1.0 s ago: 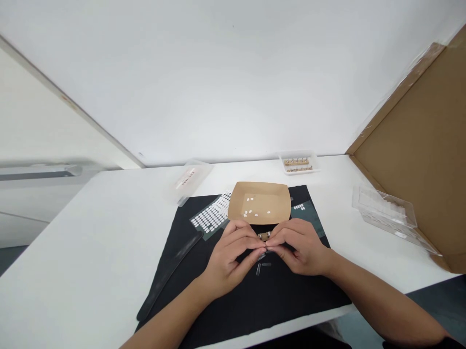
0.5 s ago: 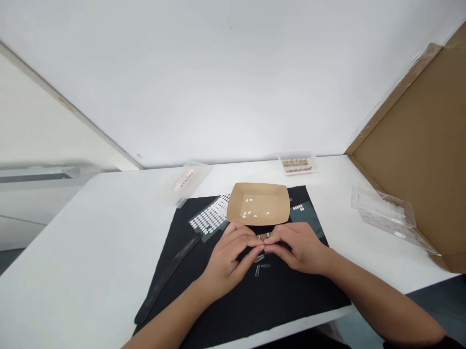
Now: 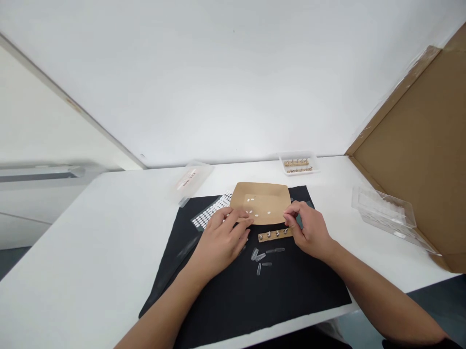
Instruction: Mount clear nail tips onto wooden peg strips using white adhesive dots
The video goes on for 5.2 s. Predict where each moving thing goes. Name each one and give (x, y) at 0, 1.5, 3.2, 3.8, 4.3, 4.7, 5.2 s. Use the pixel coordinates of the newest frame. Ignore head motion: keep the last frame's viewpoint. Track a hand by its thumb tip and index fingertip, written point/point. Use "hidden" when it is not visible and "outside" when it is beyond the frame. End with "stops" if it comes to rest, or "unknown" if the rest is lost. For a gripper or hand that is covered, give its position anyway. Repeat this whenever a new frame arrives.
black curved nail file: (169, 270) hidden hidden hidden (241, 211) (228, 208) (221, 202)
clear nail tip: (284, 214) (286, 205) (289, 203) (287, 202) (282, 206) stops
left hand: (247, 229)/(252, 221) (201, 232)/(190, 239) unknown
right hand: (286, 215)/(286, 218) (292, 208)/(288, 209) (294, 202)/(291, 206) (293, 203)/(291, 206) (287, 206)/(287, 211) stops

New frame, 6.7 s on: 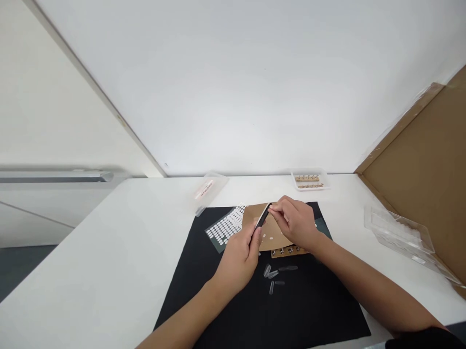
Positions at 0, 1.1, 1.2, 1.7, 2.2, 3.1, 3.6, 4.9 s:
clear nail tip: (268, 208) (271, 211) (267, 217) (267, 219) (267, 210) (265, 213) (263, 221) (263, 219)

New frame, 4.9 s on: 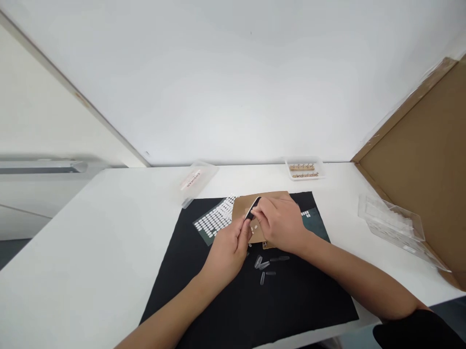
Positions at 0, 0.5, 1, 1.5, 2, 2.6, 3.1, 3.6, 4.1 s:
clear nail tip: (252, 210) (252, 210) (254, 200) (250, 209) (271, 189) (266, 197) (261, 203) (256, 209) (257, 205)
left hand: (250, 220)/(248, 238) (249, 219)/(247, 237) (249, 219)/(247, 238) (248, 219)/(250, 232) (248, 220)/(257, 212) (250, 222)/(252, 209) (248, 224)/(251, 209) (247, 223)/(247, 209) (247, 222)/(247, 209)
right hand: (257, 205)/(262, 213) (255, 205)/(261, 213) (257, 203)/(261, 212) (255, 208)/(261, 214) (271, 186)/(279, 194) (269, 197)/(273, 202) (267, 203)/(267, 211) (262, 204)/(265, 214) (261, 203)/(265, 211)

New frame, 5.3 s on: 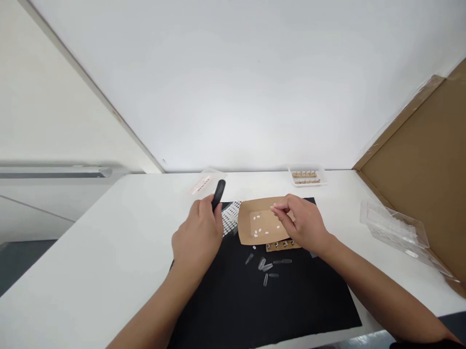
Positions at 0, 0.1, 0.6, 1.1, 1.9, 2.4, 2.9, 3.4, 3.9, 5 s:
black curved nail file: (217, 197) (208, 203) (208, 252) (174, 270) stops
clear nail tip: (272, 207) (274, 213) (282, 230) (276, 245) (277, 252) (276, 253) (270, 248) (271, 246) (275, 248) hidden
left hand: (217, 208)/(210, 202) (208, 216)/(203, 215) (199, 253)/(190, 257) (264, 252)/(266, 258) (274, 253)/(280, 249) (275, 253)/(272, 242) (275, 252)/(267, 239) (275, 249)/(264, 244) (275, 249)/(261, 245) (262, 250)/(259, 254)
right hand: (275, 208)/(278, 212) (279, 216)/(282, 220) (285, 233)/(289, 237) (281, 249)/(287, 257) (279, 255)/(286, 267) (275, 254)/(281, 259) (271, 253)/(273, 243) (270, 253)/(273, 243) (270, 251)/(282, 250) (269, 264)/(275, 246)

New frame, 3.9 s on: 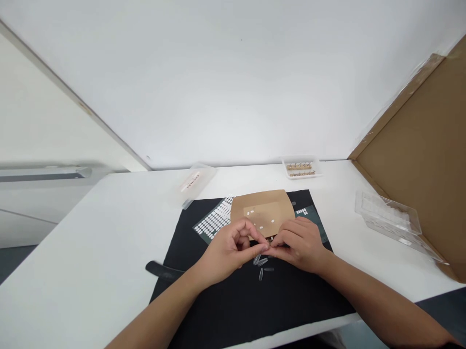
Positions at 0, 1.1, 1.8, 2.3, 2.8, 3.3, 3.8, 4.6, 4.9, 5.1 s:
left hand: (268, 245)/(254, 242) (256, 247)/(254, 250) (246, 233)/(249, 235) (249, 239)/(250, 239) (251, 237)/(249, 241) (254, 244)/(253, 246) (255, 248)/(258, 247) (265, 244)/(259, 247) stops
right hand: (264, 248)/(276, 246) (263, 260)/(269, 242) (261, 248)/(266, 235) (258, 247)/(264, 234) (259, 246)/(264, 234) (258, 245)/(264, 235) (258, 244)/(265, 235) (279, 236)/(283, 237) (284, 253)/(289, 256) (287, 254)/(292, 263)

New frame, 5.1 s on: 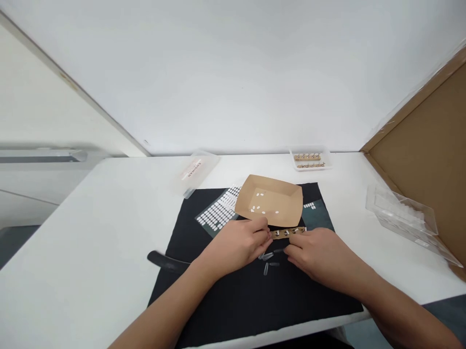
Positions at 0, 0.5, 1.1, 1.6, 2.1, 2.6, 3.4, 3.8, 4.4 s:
clear nail tip: (285, 251) hidden hidden hidden hidden hidden (285, 237) (282, 235) (279, 232)
left hand: (271, 239)/(267, 240) (270, 238)/(266, 240) (271, 239)/(267, 239) (271, 239)/(267, 239) (271, 239)/(267, 239) (271, 239)/(267, 239) (276, 246)/(284, 238) (276, 240)/(280, 237) (273, 234)/(279, 232)
right hand: (294, 250)/(300, 260) (298, 252)/(296, 256) (294, 254)/(296, 258) (295, 254)/(295, 261) (298, 256)/(294, 259) (294, 266)/(296, 266) (286, 230)/(287, 236) (282, 236)/(287, 240) (282, 235)/(280, 234)

